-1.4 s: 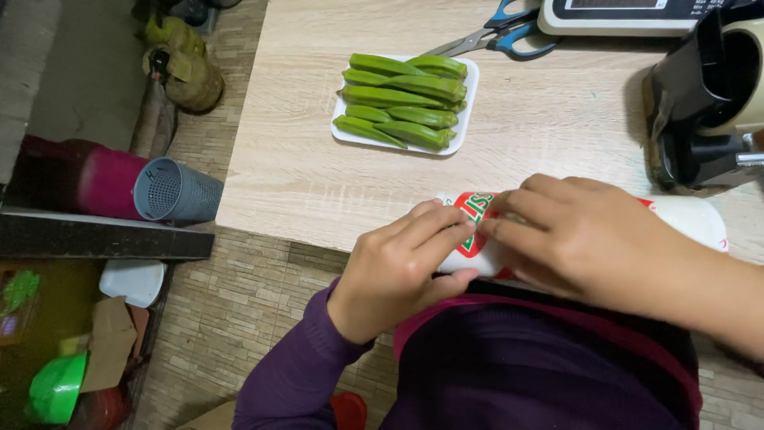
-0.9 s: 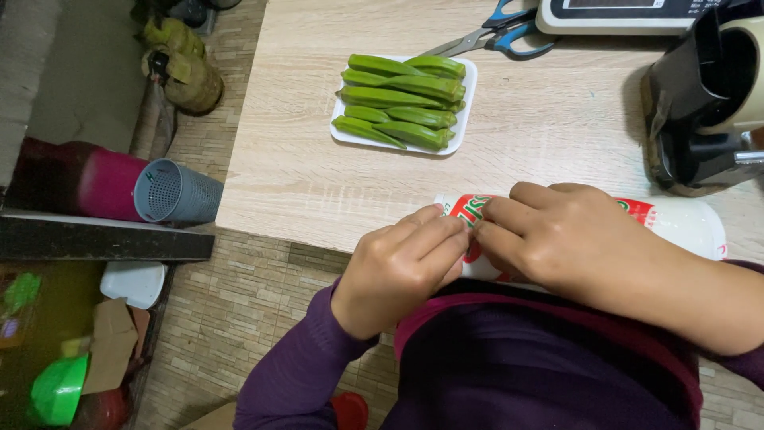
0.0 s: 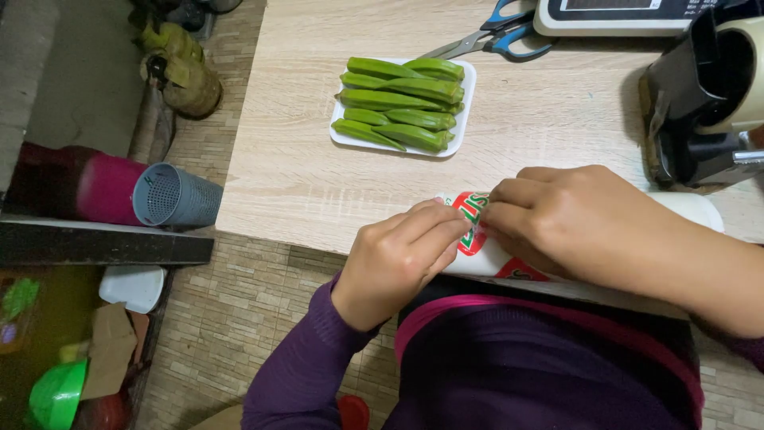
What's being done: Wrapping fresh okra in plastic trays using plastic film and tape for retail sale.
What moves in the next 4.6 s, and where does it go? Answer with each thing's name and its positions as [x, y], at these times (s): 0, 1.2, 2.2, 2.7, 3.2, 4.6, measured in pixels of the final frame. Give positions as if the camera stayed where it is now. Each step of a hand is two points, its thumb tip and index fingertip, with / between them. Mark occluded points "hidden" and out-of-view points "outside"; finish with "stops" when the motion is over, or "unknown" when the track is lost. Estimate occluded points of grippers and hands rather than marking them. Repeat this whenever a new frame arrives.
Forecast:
left hand: [457, 234]/[468, 229] [466, 275]/[440, 189] [466, 273]/[438, 188] [462, 270]/[441, 190] [477, 250]/[450, 211] [460, 217]/[475, 225]
right hand: [504, 237]/[499, 221] [522, 222]/[486, 215] [512, 221]/[482, 209] [463, 241]/[486, 232] [467, 219]/[477, 213] [506, 205]/[511, 203]

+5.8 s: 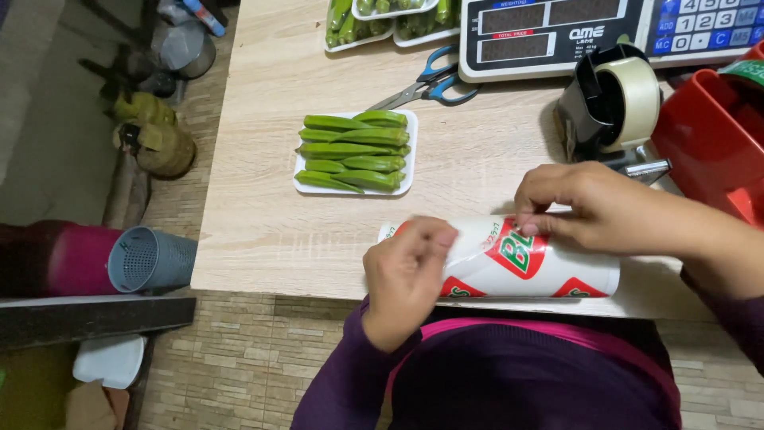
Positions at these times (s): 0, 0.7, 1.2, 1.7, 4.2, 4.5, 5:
white Bliss plastic film roll: [499, 257] [515, 308] [542, 347] [523, 323] [496, 261] [502, 256] [502, 257]
white tray of okra: [356, 153] [356, 153] [356, 153] [352, 149] [481, 192] [487, 196] [498, 216]
left hand: [455, 234]/[456, 244] [491, 314]/[515, 314] [484, 403]/[485, 418] [470, 384]/[452, 389] [634, 183]/[681, 194] [554, 160]/[654, 235] [499, 128]/[571, 143]
right hand: [525, 228]/[524, 231] [550, 320]/[563, 330] [479, 168]/[508, 197] [417, 111]/[408, 120] [559, 132]/[533, 135] [566, 136]/[537, 136] [562, 149]/[535, 154]

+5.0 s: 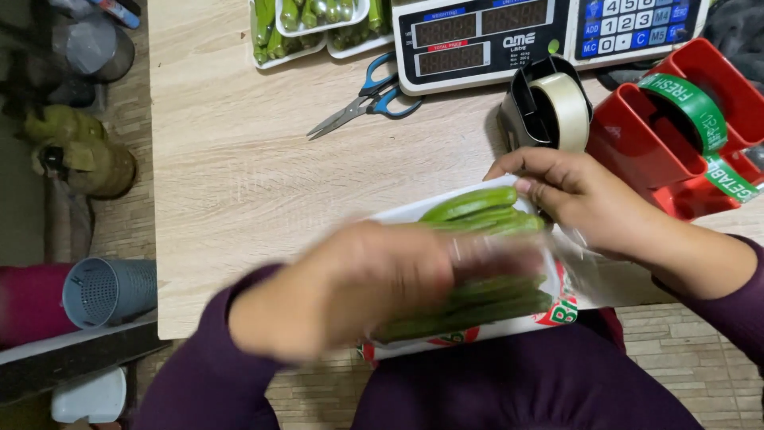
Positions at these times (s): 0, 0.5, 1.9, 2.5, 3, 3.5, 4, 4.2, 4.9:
white Bliss plastic film roll: [468, 325] [462, 316] [462, 316] [462, 316] [462, 316] [462, 316] [462, 316] [462, 316] [412, 232]
white tray of okra: [460, 263] [447, 266] [451, 269] [455, 285] [443, 283] [444, 292] [442, 288] [446, 278] [379, 228]
left hand: [447, 280]/[517, 278] [419, 161]/[453, 155] [421, 179]/[420, 190] [414, 224]/[396, 248] [416, 236]/[398, 254] [419, 270]/[441, 260] [346, 290]/[419, 241] [342, 256]/[412, 242] [230, 223]/[309, 202]
right hand: [513, 182]/[488, 187] [512, 182]/[487, 186] [514, 126]/[515, 145] [521, 184]/[519, 190] [560, 189]/[519, 226] [551, 194]/[511, 244] [582, 196]/[549, 256] [581, 203]/[520, 219] [472, 195]/[466, 191]

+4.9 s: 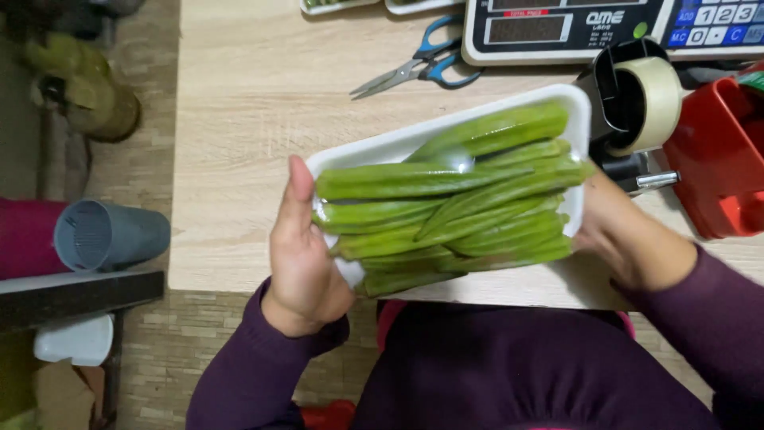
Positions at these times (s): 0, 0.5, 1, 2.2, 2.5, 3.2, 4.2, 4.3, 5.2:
white Bliss plastic film roll: [459, 199] [433, 162] [418, 177] stops
white tray of okra: [448, 193] [446, 249] [446, 241] [449, 270] [453, 276] [460, 281] [422, 291] [413, 289] [409, 301]
blue-handled scissors: [418, 67] [418, 67] [418, 67] [418, 67] [418, 67] [418, 67] [417, 68] [400, 65] [563, 230]
left hand: [296, 165]/[382, 154] [354, 204]/[405, 193] [351, 200]/[393, 188] [352, 233]/[395, 222] [350, 243]/[391, 225] [361, 261]/[403, 221] [362, 228]/[394, 220] [360, 229]/[388, 220] [350, 235]/[381, 227]
right hand: [529, 176]/[520, 172] [509, 93]/[506, 88] [570, 199]/[487, 230] [520, 208]/[492, 205] [515, 207]/[496, 208] [512, 207]/[491, 207] [436, 63]/[427, 49] [428, 63]/[418, 53] [619, 231]/[554, 218]

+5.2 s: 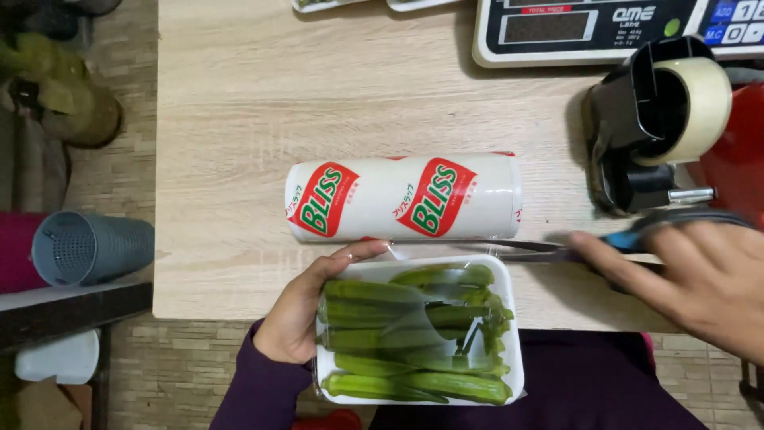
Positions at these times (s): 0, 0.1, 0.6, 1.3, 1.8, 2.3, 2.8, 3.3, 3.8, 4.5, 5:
white tray of okra: [418, 331] [426, 334] [451, 343] [454, 342] [473, 341] [442, 349] [412, 372] [434, 382] [505, 353] [533, 330] [511, 297]
blue-handled scissors: [585, 250] [562, 248] [535, 246] [478, 234] [416, 229] [372, 71] [390, 76] stops
left hand: [351, 259]/[385, 247] [356, 261]/[391, 249] [378, 262]/[415, 249] [386, 266]/[413, 250] [391, 268]/[417, 244] [363, 288]/[411, 266] [317, 301]/[371, 274] [337, 326]/[391, 279] [420, 302]/[463, 279] [410, 356]/[472, 310] [436, 222]/[465, 205]
right hand: [645, 249]/[574, 236] [624, 240]/[553, 235] [588, 236]/[541, 224] [531, 226]/[484, 214] [461, 221]/[421, 206] [404, 109]/[380, 69] [399, 55]/[386, 29] [449, 250]/[397, 278] [536, 261]/[543, 284] [606, 252]/[573, 249] [586, 298]/[579, 273]

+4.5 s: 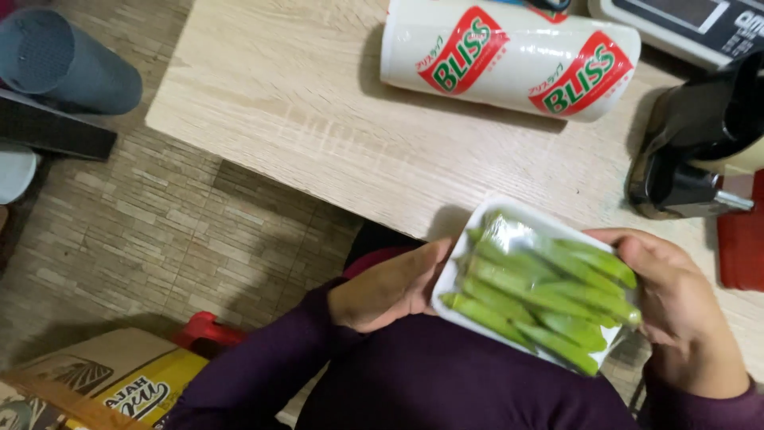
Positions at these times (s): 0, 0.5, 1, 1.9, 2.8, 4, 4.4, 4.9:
white tray of okra: [537, 287] [533, 249] [550, 268] [565, 260] [545, 265] [532, 264] [525, 279] [532, 285]
left hand: [443, 247]/[498, 243] [503, 148]/[526, 151] [559, 181]/[551, 191] [595, 181]/[575, 193] [579, 176]/[556, 183] [567, 160]/[549, 168] [542, 191]/[524, 201] [539, 223]/[520, 227]
right hand: [624, 248]/[587, 242] [587, 282]/[589, 259] [626, 219]/[594, 205] [593, 203]/[573, 212] [607, 190]/[602, 208] [591, 180]/[588, 201] [569, 207]/[572, 225] [649, 236]/[572, 219]

